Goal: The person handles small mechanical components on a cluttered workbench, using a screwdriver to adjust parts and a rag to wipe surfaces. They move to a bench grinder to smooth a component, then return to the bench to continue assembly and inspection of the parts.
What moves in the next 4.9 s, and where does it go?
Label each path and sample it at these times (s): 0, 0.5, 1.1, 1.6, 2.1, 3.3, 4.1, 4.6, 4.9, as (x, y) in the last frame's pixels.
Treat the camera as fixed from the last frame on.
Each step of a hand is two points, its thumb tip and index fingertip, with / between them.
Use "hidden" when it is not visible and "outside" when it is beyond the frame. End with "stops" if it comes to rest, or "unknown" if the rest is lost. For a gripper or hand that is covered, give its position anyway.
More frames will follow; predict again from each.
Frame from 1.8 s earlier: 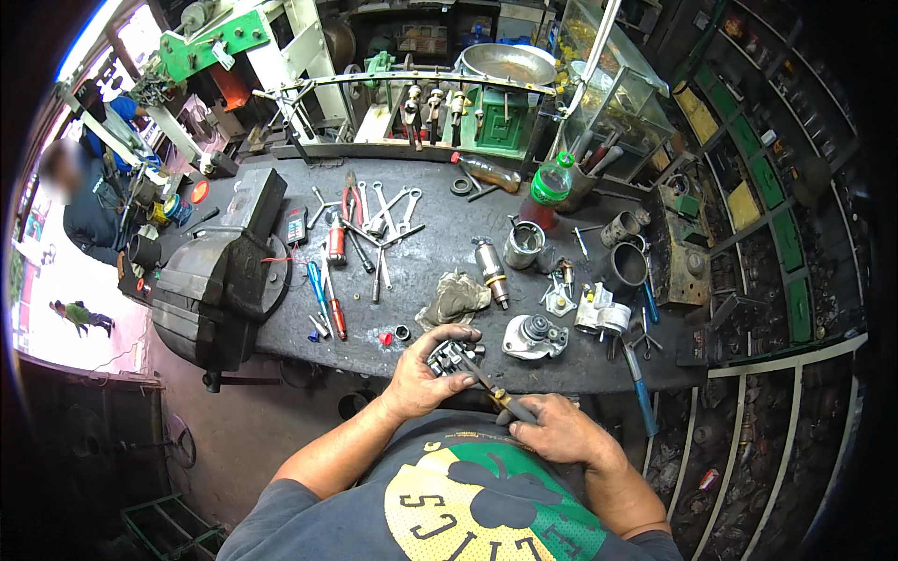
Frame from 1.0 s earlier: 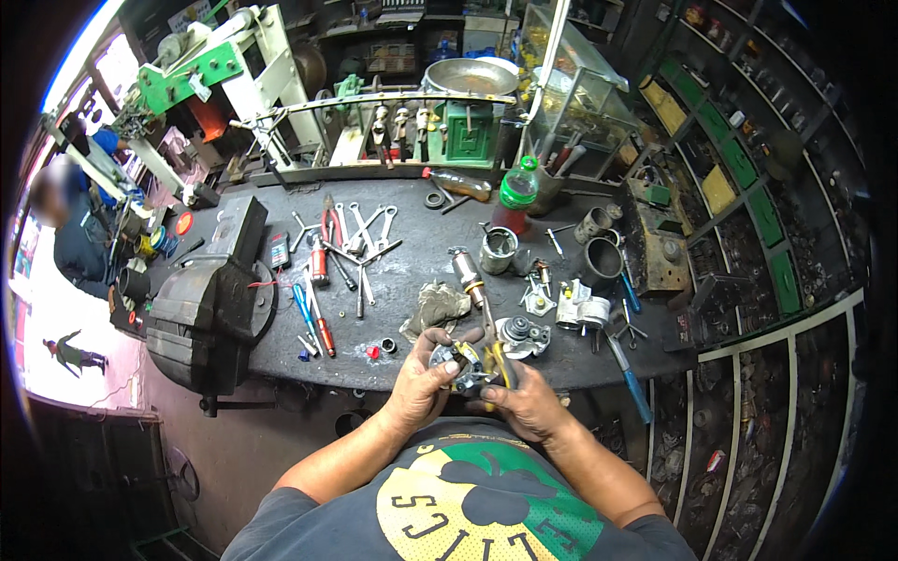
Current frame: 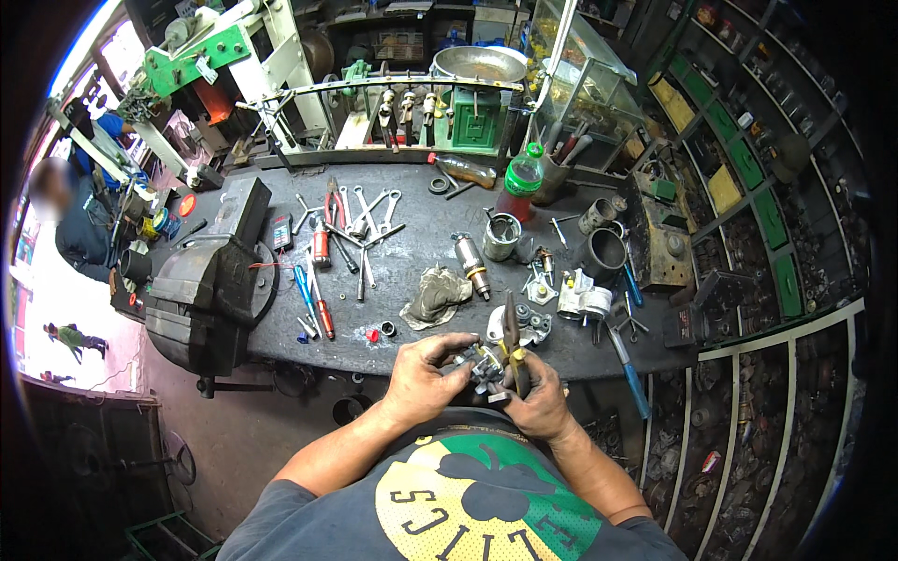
round metal brush holder: (480, 367) (480, 361) (476, 346) (476, 343) (474, 341) (461, 338) (451, 347) (454, 348) (436, 332)
yellow-handled long-nose pliers: (515, 353) (515, 336) (534, 312) (544, 306) (536, 303) (554, 330) (517, 351) (483, 324) (498, 364)
left hand: (470, 364)/(474, 338) (467, 360)/(469, 334) (471, 369)/(455, 329) (469, 357)/(453, 320) (465, 357)/(451, 318) (461, 353)/(444, 318) (437, 350)/(441, 324) (469, 364)/(464, 335) (449, 354)/(446, 308)
right hand: (494, 393)/(494, 362) (491, 379)/(495, 360) (511, 361)/(511, 333) (509, 352)/(518, 330) (512, 348)/(519, 324) (533, 363)/(537, 348) (503, 380)/(504, 371) (473, 357)/(484, 342) (492, 386)/(498, 378)

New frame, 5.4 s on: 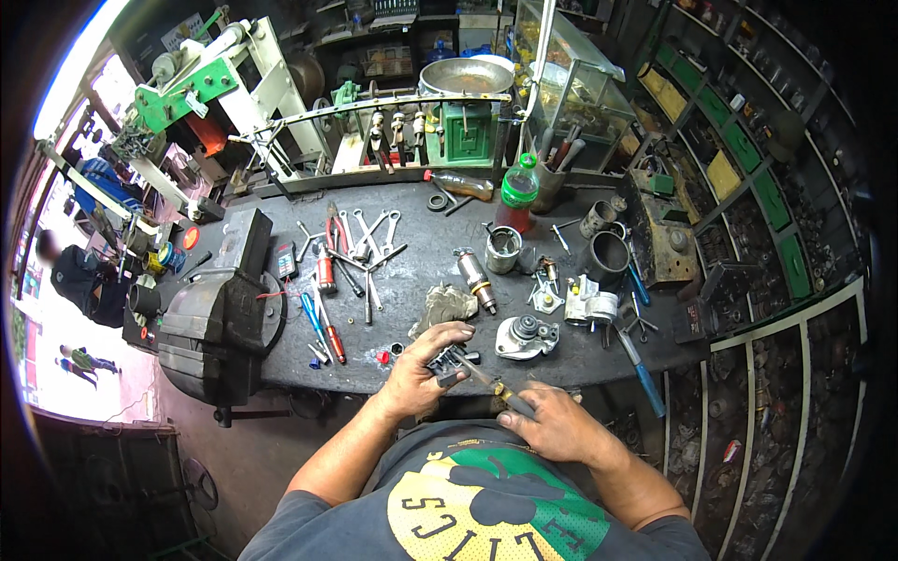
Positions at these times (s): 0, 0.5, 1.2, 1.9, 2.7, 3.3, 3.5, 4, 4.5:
round metal brush holder: (449, 362) (448, 358) (452, 360) (453, 358) (427, 357) (402, 413) (405, 442) (322, 499) (246, 515)
yellow-handled long-nose pliers: (498, 388) (503, 390) (502, 391) (503, 389) (574, 368) (548, 378) (556, 371) stops
left hand: (468, 376)/(469, 336) (469, 378)/(480, 334) (471, 377)/(477, 338) (472, 373)/(477, 333) (433, 363)/(438, 334) (385, 402)/(405, 381) (392, 437)/(402, 416) (328, 513)/(319, 500) (233, 517)/(237, 507)
right hand: (501, 421)/(514, 412) (505, 426)/(519, 417) (501, 420)/(518, 415) (500, 417)/(519, 412) (558, 386)/(575, 379) (531, 390)/(543, 369) (475, 421)/(477, 398) (349, 506)/(331, 482) (259, 524)/(263, 510)

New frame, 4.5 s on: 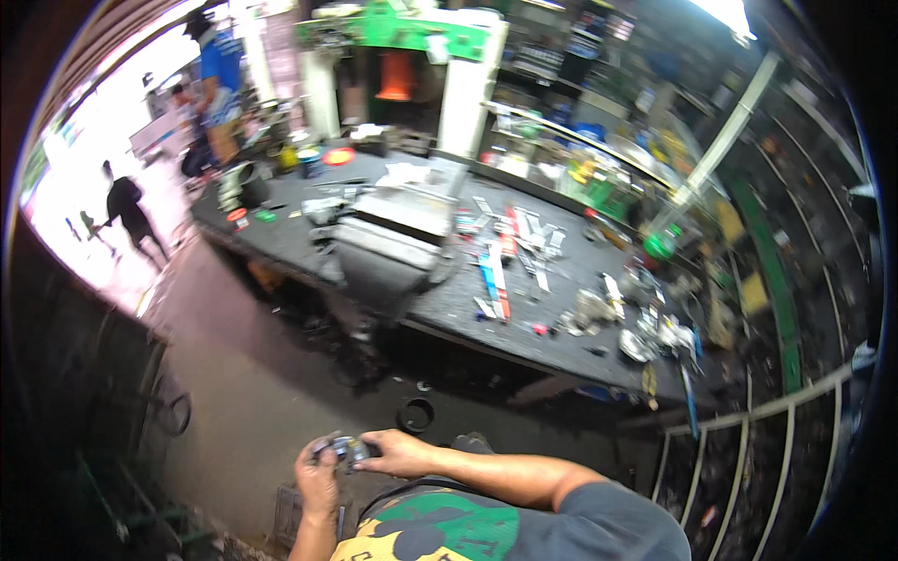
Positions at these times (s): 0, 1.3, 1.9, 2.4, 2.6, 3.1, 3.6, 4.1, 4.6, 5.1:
round metal brush holder: (345, 452) (121, 299) (126, 211) (152, 161) (162, 154) (202, 120) (251, 88) (249, 76) (242, 75) (274, 60)
left hand: (336, 449)/(336, 439) (121, 298)/(120, 295) (125, 212)/(125, 211) (151, 163)/(152, 160) (162, 154)/(164, 152) (201, 120)/(205, 119) (250, 88)/(254, 87) (249, 75)/(249, 75) (242, 74)/(241, 75) (273, 59)/(274, 60)
right hand: (359, 466)/(363, 451) (203, 293)/(211, 288) (194, 219)/(203, 217) (212, 202)/(222, 204) (215, 178)/(225, 180) (241, 169)/(250, 172) (287, 144)/(295, 150) (282, 105)/(288, 108) (273, 79)/(276, 81) (290, 64)/(292, 66)

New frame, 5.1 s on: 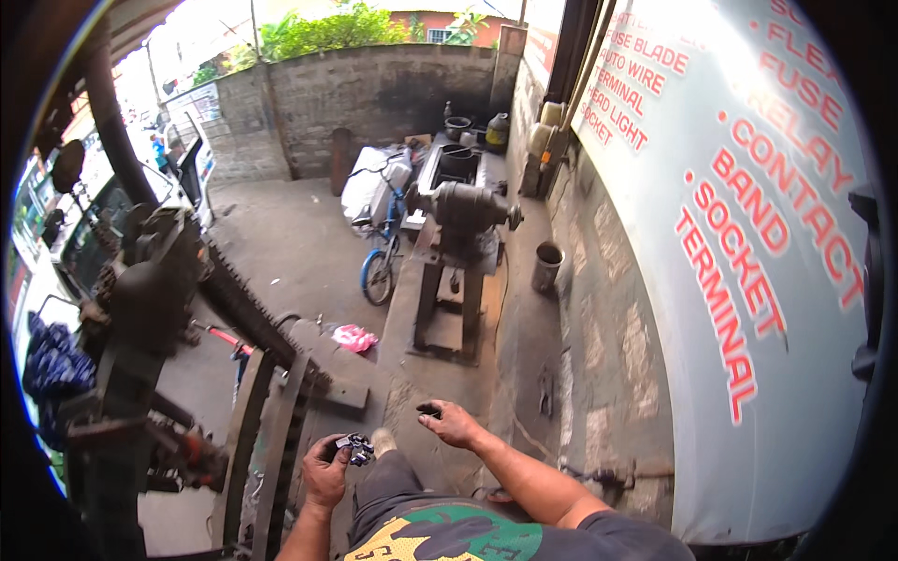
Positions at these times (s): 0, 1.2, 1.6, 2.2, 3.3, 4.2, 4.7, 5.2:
round metal brush holder: (356, 449) (486, 255) (513, 262) (515, 256) (510, 251) (510, 251) (517, 252) (513, 242)
left hand: (351, 447)/(349, 439) (480, 251)/(479, 253) (512, 252)/(512, 260) (511, 243)/(514, 253) (506, 241)/(508, 249) (506, 239)/(508, 249) (512, 241)/(514, 251) (511, 234)/(510, 240)
right hand: (422, 416)/(422, 407) (490, 247)/(483, 251) (518, 251)/(512, 254) (517, 245)/(512, 250) (512, 239)/(508, 246) unknown

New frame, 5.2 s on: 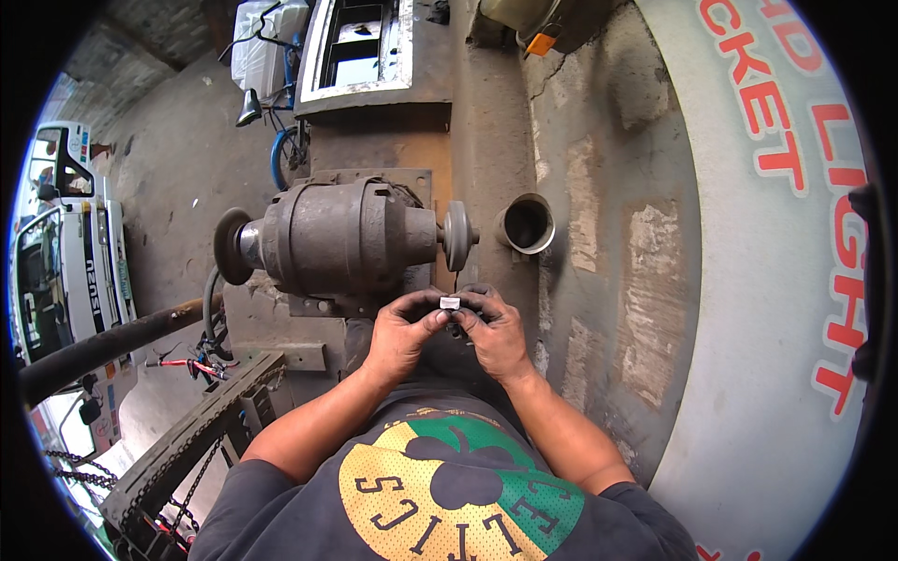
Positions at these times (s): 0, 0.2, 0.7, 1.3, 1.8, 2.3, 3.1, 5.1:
left hand: (446, 312)/(446, 300) (452, 303)/(454, 297) (443, 280)/(447, 280) (436, 279)/(440, 275) (452, 279)/(457, 280) (441, 317)/(443, 304) (445, 280)/(451, 281) (457, 321)/(443, 284)
right hand: (455, 311)/(452, 299) (463, 303)/(457, 296) (454, 277)/(448, 277) (447, 277)/(441, 278) (462, 275)/(455, 277) (451, 315)/(448, 303) (457, 278)/(448, 279) (460, 289)/(448, 288)

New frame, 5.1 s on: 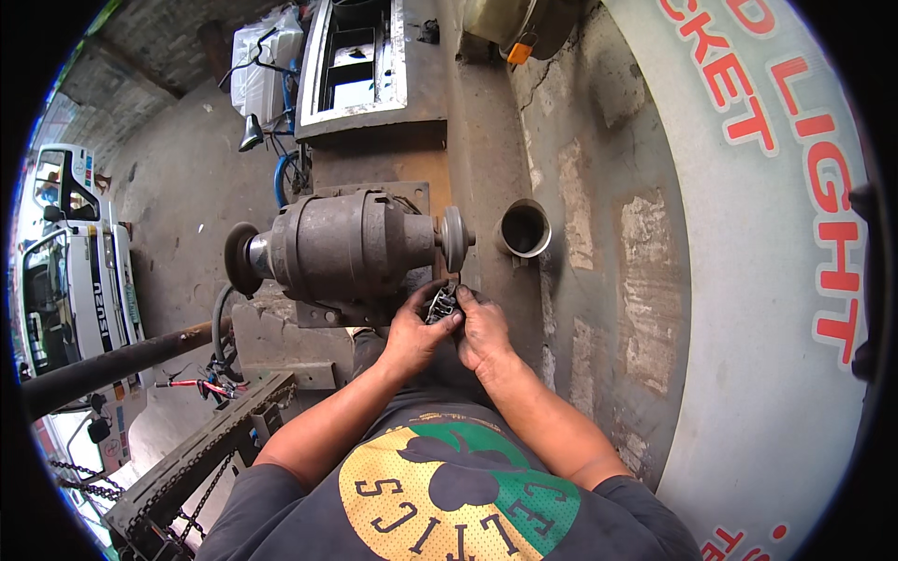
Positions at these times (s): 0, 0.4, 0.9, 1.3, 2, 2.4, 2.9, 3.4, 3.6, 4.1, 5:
round metal brush holder: (442, 304) (445, 297) (441, 296) (441, 295) (431, 312) (446, 306) (440, 294) (350, 377) (314, 405) (339, 538) outside
right hand: (461, 288)/(450, 288) (461, 278)/(450, 279) (456, 278)/(445, 277) (458, 277)/(446, 277) (452, 290)/(441, 285) (465, 287)/(453, 285) (457, 277)/(445, 277) (401, 321)/(402, 327) (374, 282)/(367, 295) (293, 394)/(298, 386) (311, 490)/(310, 488)

